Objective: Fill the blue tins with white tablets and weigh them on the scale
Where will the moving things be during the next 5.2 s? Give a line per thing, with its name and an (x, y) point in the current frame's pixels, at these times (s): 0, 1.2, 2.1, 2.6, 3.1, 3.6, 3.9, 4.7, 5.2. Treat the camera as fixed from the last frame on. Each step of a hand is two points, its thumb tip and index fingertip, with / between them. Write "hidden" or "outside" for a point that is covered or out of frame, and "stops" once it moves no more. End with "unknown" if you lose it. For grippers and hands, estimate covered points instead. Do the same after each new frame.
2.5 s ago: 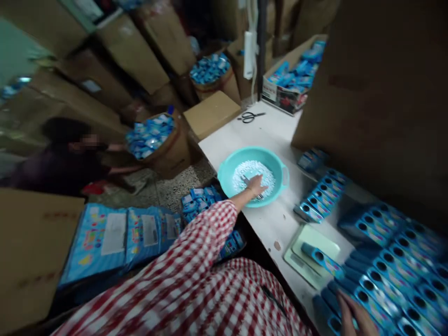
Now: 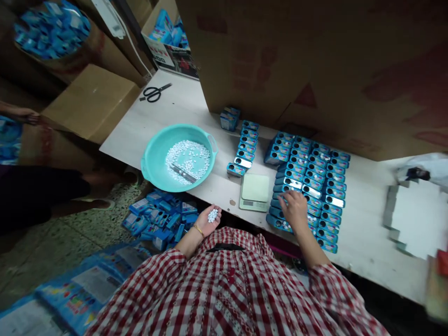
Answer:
blue tin: (279, 223) (277, 223) (265, 193) (265, 193) (264, 193) (247, 194) (264, 189) stops
handful of white tablets: (213, 216) hidden (229, 214) (230, 217) (231, 207) (235, 192) (234, 193) (225, 211) (219, 209)
right hand: (277, 197)/(277, 195) (286, 232)/(279, 227) (278, 204)/(275, 197) (279, 211)/(280, 201) (269, 198)/(270, 187) (253, 201)/(248, 190) (268, 194)/(268, 186) (287, 215)/(285, 208) (270, 199)/(276, 185)

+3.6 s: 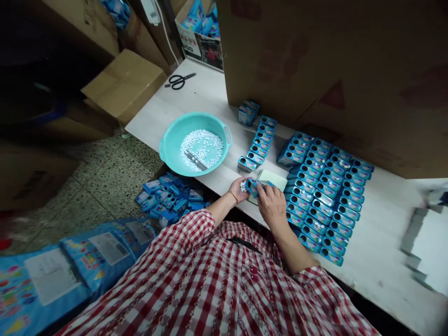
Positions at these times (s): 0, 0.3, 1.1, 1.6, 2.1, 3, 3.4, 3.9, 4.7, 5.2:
blue tin: (256, 188) (274, 186) (275, 188) (275, 189) (274, 188) (274, 188) (274, 188) (242, 174) (246, 172) (246, 172)
blue tin: (290, 158) (290, 158) (290, 158) (290, 158) (290, 158) (290, 158) (290, 158) (290, 158) (271, 183) (274, 188)
handful of white tablets: (244, 186) (242, 186) (231, 202) (225, 199) (237, 209) (226, 203) (222, 202) (217, 200) (227, 201) (228, 208)
left hand: (248, 178)/(251, 178) (243, 178)/(246, 179) (233, 195)/(238, 195) (227, 191)/(231, 191) (241, 202)/(248, 202) (227, 197)/(233, 194) (223, 195)/(229, 193) (218, 194)/(223, 190) (228, 195)/(233, 193) (233, 201)/(240, 200)
right hand: (261, 196)/(257, 185) (276, 192)/(278, 184) (294, 216)/(293, 209) (279, 197)/(287, 184) (244, 212)/(240, 210) (295, 204)/(297, 196) (276, 194)/(282, 181) (244, 180)/(244, 172) (279, 187)/(273, 185) (236, 212)/(233, 202)

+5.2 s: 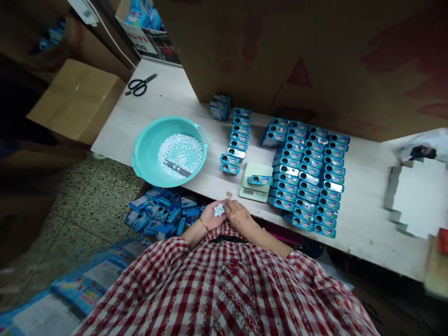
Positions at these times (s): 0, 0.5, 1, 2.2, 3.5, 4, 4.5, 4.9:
blue tin: (275, 136) (275, 136) (275, 136) (275, 136) (264, 154) (260, 180) stops
handful of white tablets: (219, 210) (223, 208) (226, 205) (227, 210) (210, 210) (223, 209) (223, 214) (233, 204)
left hand: (223, 201)/(229, 199) (226, 202)/(231, 199) (228, 198)/(235, 196) (230, 203)/(235, 203) (213, 202)/(217, 200) (226, 198)/(233, 197) (227, 203)/(229, 205) (235, 196)/(240, 196)
right hand: (228, 212)/(222, 203) (229, 212)/(227, 209) (257, 182)/(253, 179) (238, 211)/(234, 204) (271, 159)/(266, 156) (234, 209)/(229, 200) (230, 213)/(226, 208) (241, 201)/(237, 197)

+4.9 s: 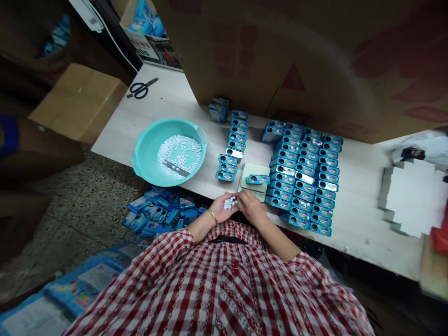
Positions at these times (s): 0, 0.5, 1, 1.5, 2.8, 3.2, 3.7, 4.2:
blue tin: (258, 179) (258, 179) (258, 179) (257, 179) (250, 186) (253, 181) (255, 181) (251, 181)
handful of white tablets: (230, 203) (226, 201) (218, 204) (214, 206) (222, 195) (221, 199) (209, 204) (207, 206)
left hand: (233, 195)/(237, 194) (229, 194)/(235, 192) (221, 198)/(226, 194) (216, 199)/(222, 195) (223, 186)/(228, 186) (222, 190)/(226, 190) (210, 196)/(214, 194) (208, 198)/(212, 196)
right hand: (238, 199)/(235, 196) (258, 181)/(254, 179) (277, 181)/(273, 179) (264, 183)/(268, 171) (252, 191)/(252, 181) (257, 185)/(257, 176) (286, 184)/(293, 174) (256, 188)/(256, 177)

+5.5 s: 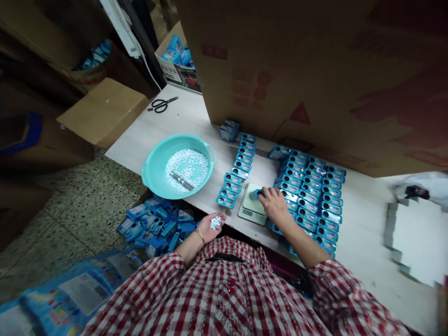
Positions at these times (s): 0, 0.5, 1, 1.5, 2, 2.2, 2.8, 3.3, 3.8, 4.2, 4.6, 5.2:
blue tin: (260, 194) (259, 201) (259, 201) (259, 201) (259, 201) (259, 201) (259, 201) (260, 200) (261, 200) (260, 200) (231, 216) (222, 210)
handful of white tablets: (216, 222) (225, 227) (224, 228) (231, 219) (217, 224) (217, 225) (220, 225) (225, 224) (221, 224) (222, 225) (214, 227) (212, 218)
left hand: (218, 213)/(222, 213) (230, 217)/(236, 216) (229, 219)/(232, 219) (235, 209)/(242, 209) (221, 216)/(227, 214) (220, 217)/(226, 215) (223, 217)/(230, 213) (229, 214)/(233, 216) (224, 216)/(228, 216) (224, 215)/(228, 216) (216, 218)/(219, 217) (214, 211)/(213, 210)
right hand: (265, 198)/(259, 196) (231, 232)/(226, 221) (230, 232)/(225, 227) (257, 202)/(254, 199) (272, 207)/(268, 204) (269, 206)/(265, 203) (262, 203)/(261, 200) (268, 207)/(269, 198) (265, 206)/(267, 193) (265, 204)/(265, 195) (236, 221)/(236, 212) (272, 168)/(273, 160)

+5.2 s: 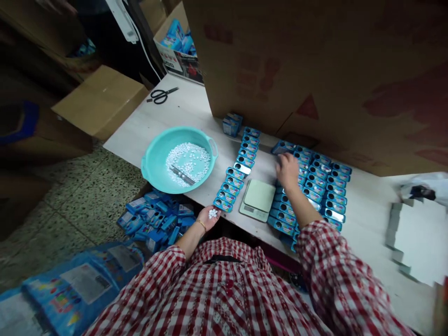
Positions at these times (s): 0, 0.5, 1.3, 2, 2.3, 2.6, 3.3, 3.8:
blue tin: (283, 147) (273, 159) (260, 197) stops
handful of white tablets: (213, 214) (207, 225) (226, 229) (229, 227) (227, 225) stops
left hand: (214, 207)/(214, 206) (210, 216)/(211, 217) (231, 219)/(240, 220) (234, 218)/(241, 219) stops
right hand: (276, 164)/(277, 156) (281, 164)/(280, 156) (233, 234)/(228, 226) (266, 204)/(262, 201) (266, 199)/(263, 194) (269, 198)/(266, 194) (266, 198)/(263, 195) (263, 197)/(262, 195)

